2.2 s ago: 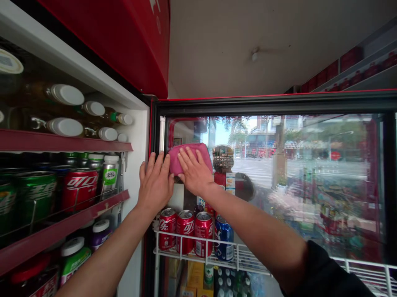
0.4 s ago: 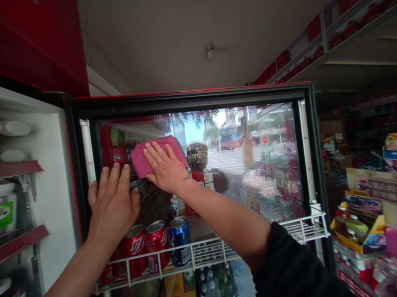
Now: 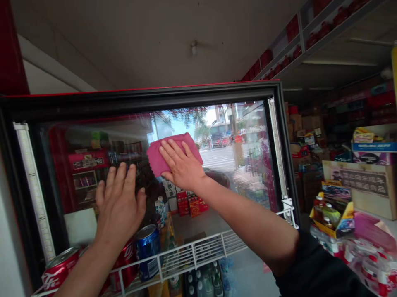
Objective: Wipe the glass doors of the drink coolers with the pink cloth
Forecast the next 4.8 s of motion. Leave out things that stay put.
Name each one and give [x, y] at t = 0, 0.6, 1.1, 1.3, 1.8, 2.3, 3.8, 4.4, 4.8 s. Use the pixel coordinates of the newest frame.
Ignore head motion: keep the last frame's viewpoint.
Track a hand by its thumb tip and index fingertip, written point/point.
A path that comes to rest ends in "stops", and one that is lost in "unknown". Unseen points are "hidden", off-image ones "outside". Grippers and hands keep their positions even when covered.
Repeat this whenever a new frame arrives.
pink cloth: [174, 154] [187, 161] [227, 144] [235, 141] [256, 139] [212, 161] [176, 182] [169, 185] [149, 194]
left hand: [142, 188]/[133, 165] [172, 197]/[161, 171] [203, 184]/[192, 163] [208, 183]/[196, 162] [212, 186]/[202, 165] [207, 193]/[197, 170] [138, 238]/[119, 212] [109, 241]/[84, 217] [71, 269]/[43, 241]
right hand: [162, 173]/[159, 148] [177, 178]/[172, 157] [216, 160]/[215, 138] [224, 157]/[224, 134] [241, 152]/[251, 130] [203, 175]/[204, 153] [165, 203]/[154, 180] [164, 208]/[150, 189] [143, 212]/[126, 192]

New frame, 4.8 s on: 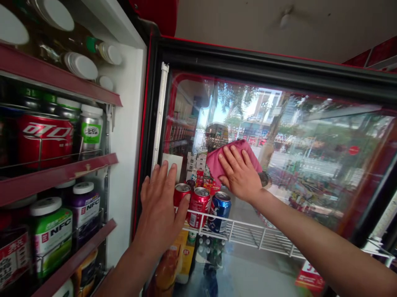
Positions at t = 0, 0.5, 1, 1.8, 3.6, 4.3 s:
pink cloth: [233, 163] [180, 150] [213, 163] [181, 160] [259, 182] [342, 186]
left hand: [184, 194]/[176, 165] [169, 194]/[161, 167] [170, 197]/[162, 170] [184, 197]/[171, 167] [262, 211]/[262, 181] [302, 224]/[296, 193]
right hand: [219, 176]/[217, 154] [169, 167]/[161, 147] [207, 179]/[194, 165] [179, 175]/[164, 167] [256, 201]/[246, 182] [321, 202]/[328, 181]

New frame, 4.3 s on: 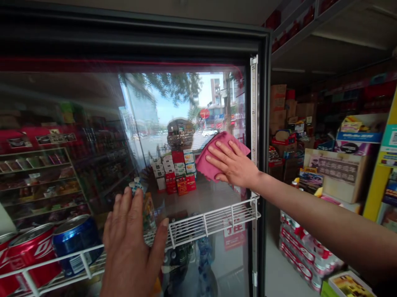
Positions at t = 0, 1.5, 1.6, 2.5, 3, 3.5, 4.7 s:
pink cloth: [221, 156] [224, 130] [222, 123] [224, 95] [190, 94] [223, 92] [110, 115]
left hand: [162, 223]/[140, 192] [186, 200]/[169, 170] [185, 197]/[166, 167] [176, 179]/[161, 149] [169, 178]/[152, 149] [135, 187]/[109, 156] outside
right hand: [213, 178]/[205, 157] [209, 148]/[211, 121] [203, 135]/[210, 108] [205, 110]/[215, 80] [175, 115]/[178, 78] [204, 98]/[224, 70] [93, 134]/[94, 97]

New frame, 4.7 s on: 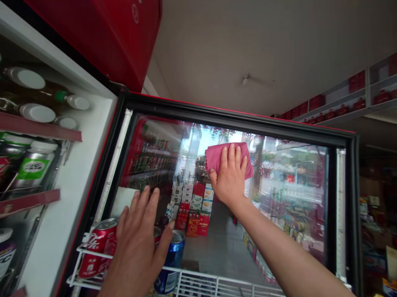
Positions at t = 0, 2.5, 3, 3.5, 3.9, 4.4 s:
pink cloth: [228, 161] [147, 173] [141, 141] [160, 191] [139, 193] [150, 196]
right hand: [212, 169]/[224, 148] [138, 192]/[129, 170] [127, 158]/[125, 134] [151, 207]/[139, 191] [126, 211]/[116, 193] [143, 209]/[130, 194]

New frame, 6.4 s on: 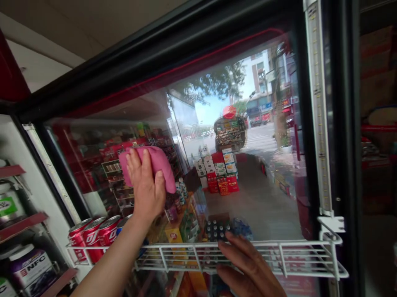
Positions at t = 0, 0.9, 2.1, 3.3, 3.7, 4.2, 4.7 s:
pink cloth: [148, 168] [168, 146] [248, 132] [281, 162] [280, 96] [270, 150] [177, 123]
left hand: [166, 172]/[149, 149] [189, 149]/[163, 123] [271, 157]/[263, 104] [303, 193]/[314, 143] [306, 120]/[301, 61] [283, 175]/[296, 128] [203, 128]/[174, 93]
right hand: [223, 283]/[218, 271] [245, 280]/[234, 271] [284, 261]/[273, 245] [287, 274]/[279, 258] [293, 275]/[283, 260] [272, 266]/[260, 258] unknown

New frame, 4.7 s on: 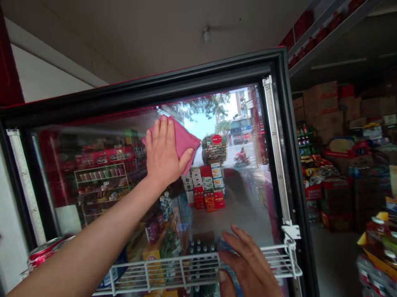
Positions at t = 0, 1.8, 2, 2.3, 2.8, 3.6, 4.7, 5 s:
pink cloth: [173, 144] [66, 169] [94, 172] [89, 170] [49, 176] [73, 204] [107, 201] [126, 197]
left hand: [194, 150]/[172, 120] [95, 166]/[57, 147] [117, 182]/[95, 150] [109, 180]/[89, 150] [67, 174]/[33, 153] [96, 219]/[89, 187] [129, 221]/[120, 185] [144, 220]/[137, 182]

